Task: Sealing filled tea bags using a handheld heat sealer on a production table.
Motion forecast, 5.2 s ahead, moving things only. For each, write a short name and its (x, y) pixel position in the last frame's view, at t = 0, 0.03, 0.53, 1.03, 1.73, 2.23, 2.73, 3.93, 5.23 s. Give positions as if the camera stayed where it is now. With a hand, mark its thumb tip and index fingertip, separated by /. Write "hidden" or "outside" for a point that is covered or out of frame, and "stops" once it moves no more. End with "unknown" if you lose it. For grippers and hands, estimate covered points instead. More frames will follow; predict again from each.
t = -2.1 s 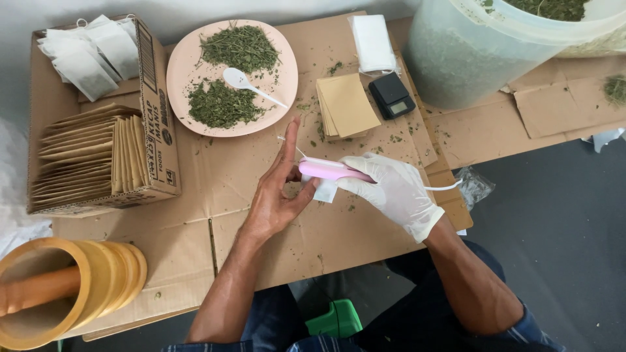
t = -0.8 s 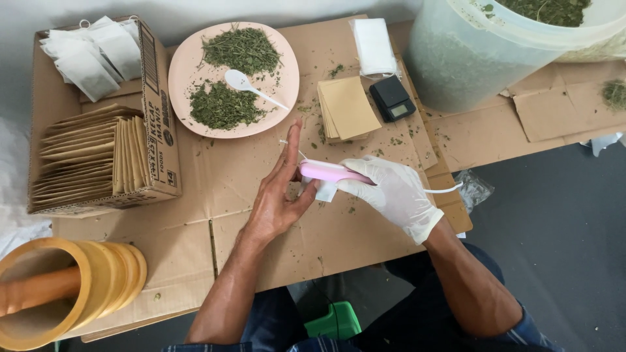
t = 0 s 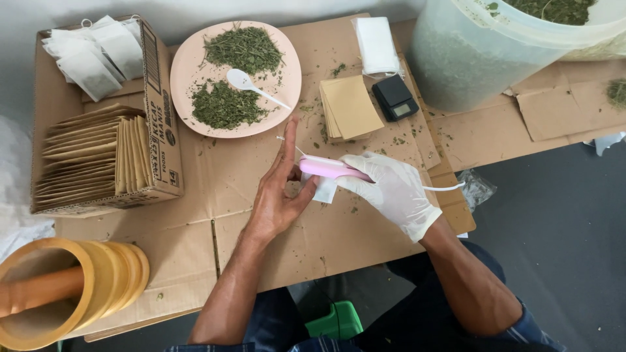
white filled tea bag with string: (323, 186) (323, 186) (321, 186) (318, 184) (317, 185) (319, 184) (319, 184) (250, 145) (251, 146)
left hand: (313, 180)/(290, 123) (313, 179)/(289, 123) (309, 178)/(285, 121) (307, 177)/(284, 121) (306, 178)/(285, 120) (307, 180)/(289, 123) (308, 182)/(289, 124) (239, 150)/(181, 108) (241, 151)/(184, 109)
right hand: (337, 180)/(343, 157) (337, 180)/(343, 156) (336, 178)/(341, 153) (334, 177)/(339, 152) (333, 179)/(339, 152) (334, 180)/(341, 157) (331, 178)/(340, 156) (336, 190)/(338, 160) (354, 135)/(350, 120)

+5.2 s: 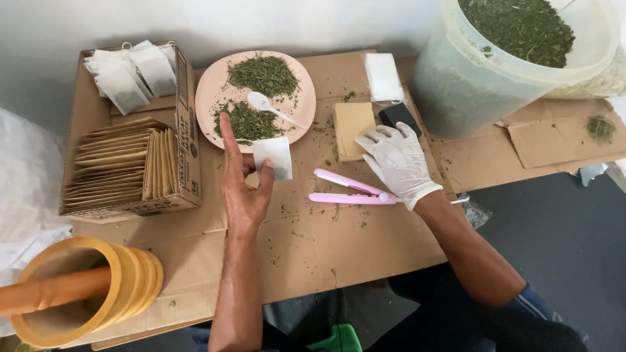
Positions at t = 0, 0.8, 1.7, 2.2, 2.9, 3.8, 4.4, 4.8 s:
white filled tea bag with string: (273, 158) (274, 158) (305, 169) (332, 179) (371, 150) (340, 206) (354, 197) (361, 206)
brown paper envelope: (355, 129) (361, 129) (340, 149) (318, 195) (302, 171) (330, 182) (333, 170) (335, 181)
left hand: (262, 163)/(218, 122) (263, 163)/(221, 119) (297, 165)/(269, 104) (327, 179)/(321, 111) (304, 172)/(265, 111) (317, 185)/(319, 149) (344, 202)/(345, 163) (347, 210)/(346, 167)
right hand: (362, 155)/(358, 141) (360, 153)/(362, 150) (357, 154)/(349, 149) (341, 173)/(333, 167) (371, 145)/(372, 126) (337, 185)/(331, 180) (334, 181)/(336, 184) (342, 180)/(353, 192)

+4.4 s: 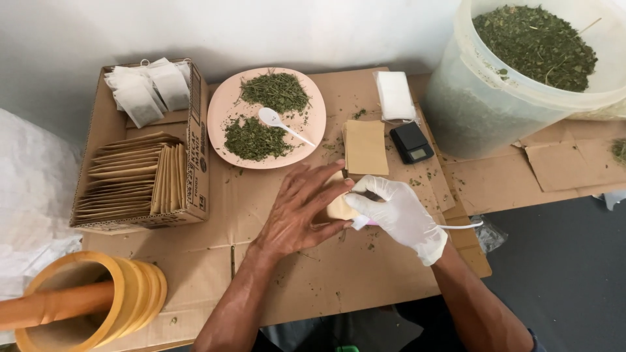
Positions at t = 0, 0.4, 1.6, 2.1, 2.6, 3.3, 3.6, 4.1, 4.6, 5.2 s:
white filled tea bag with string: (361, 221) (368, 229) (372, 233) (381, 239) (386, 243) (374, 251) (370, 253) hidden hidden (373, 191)
brown paper envelope: (338, 200) (342, 213) (347, 216) (352, 225) (353, 230) (354, 233) (355, 231) (358, 228) (348, 219) (335, 207)
left hand: (351, 225)/(353, 186) (354, 234)/(354, 191) (344, 241)/(358, 186) (350, 252)/(366, 194) (356, 258)/(372, 197) (359, 261)/(374, 199) (358, 258)/(373, 203) (362, 253)/(376, 202) (355, 244)/(360, 196) (350, 232)/(342, 165)
right hand: (341, 203)/(343, 206) (349, 203)/(361, 215) (351, 222)/(346, 209) (359, 231)/(355, 219) (362, 235)/(368, 226) (364, 232)/(373, 222) (381, 225)/(383, 215) (363, 222)/(359, 206) (363, 217)/(352, 195) (380, 187)/(382, 172)

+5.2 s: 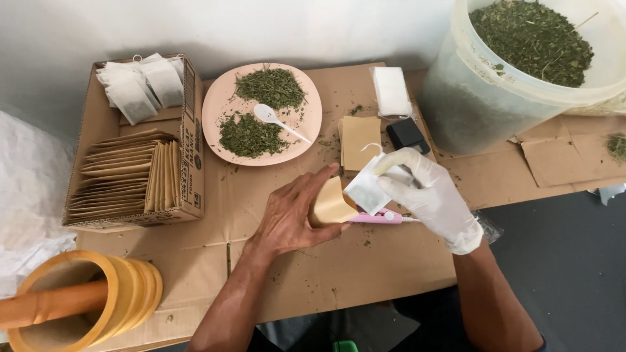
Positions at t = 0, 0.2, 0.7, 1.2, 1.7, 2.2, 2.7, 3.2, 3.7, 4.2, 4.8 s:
white filled tea bag with string: (370, 188) (365, 189) (364, 181) (361, 176) (361, 178) (358, 181) (356, 183) (352, 191) hidden hidden hidden
brown paper envelope: (332, 204) (335, 206) (337, 200) (334, 196) (331, 191) (336, 193) (339, 193) (335, 193) (334, 199) (339, 205) (344, 178)
left hand: (346, 229)/(339, 162) (346, 234)/(341, 168) (350, 230)/(337, 157) (348, 221)/(328, 155) (345, 213)/(326, 153) (349, 213)/(335, 159) (348, 209)/(338, 162) (346, 205)/(339, 167) (348, 209)/(340, 172) (346, 211)/(341, 188) (315, 183)/(309, 151)
right hand: (377, 183)/(378, 168) (349, 187)/(349, 174) (364, 176)/(365, 163) (351, 188)/(358, 140) (347, 188)/(353, 166) (351, 193)/(355, 182) (350, 194)/(351, 182) (349, 201)/(337, 187) (333, 217)/(320, 196) (335, 225)/(322, 212) (355, 195)/(337, 177)

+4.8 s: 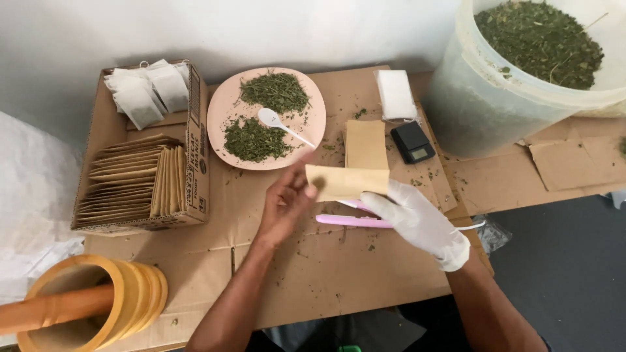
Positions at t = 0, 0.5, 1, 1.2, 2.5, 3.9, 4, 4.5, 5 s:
brown paper envelope: (347, 183) (359, 197) (338, 194) (310, 181) (322, 189) (339, 189) (338, 190) (339, 196) (327, 226)
left hand: (318, 188)/(313, 156) (328, 199)/(344, 186) (320, 195)/(328, 192) (289, 187)/(299, 183) (300, 199)/(302, 189) (332, 209)/(336, 179) (329, 209)/(334, 184) (327, 205)/(333, 193) (328, 204)/(333, 198)
right hand: (357, 201)/(340, 182) (361, 219)/(342, 201) (361, 217)/(339, 195) (404, 196)/(383, 185) (370, 204)/(368, 185) (364, 189)/(361, 184) (362, 188)/(362, 188) (349, 194)/(355, 195) (341, 205)/(346, 200)

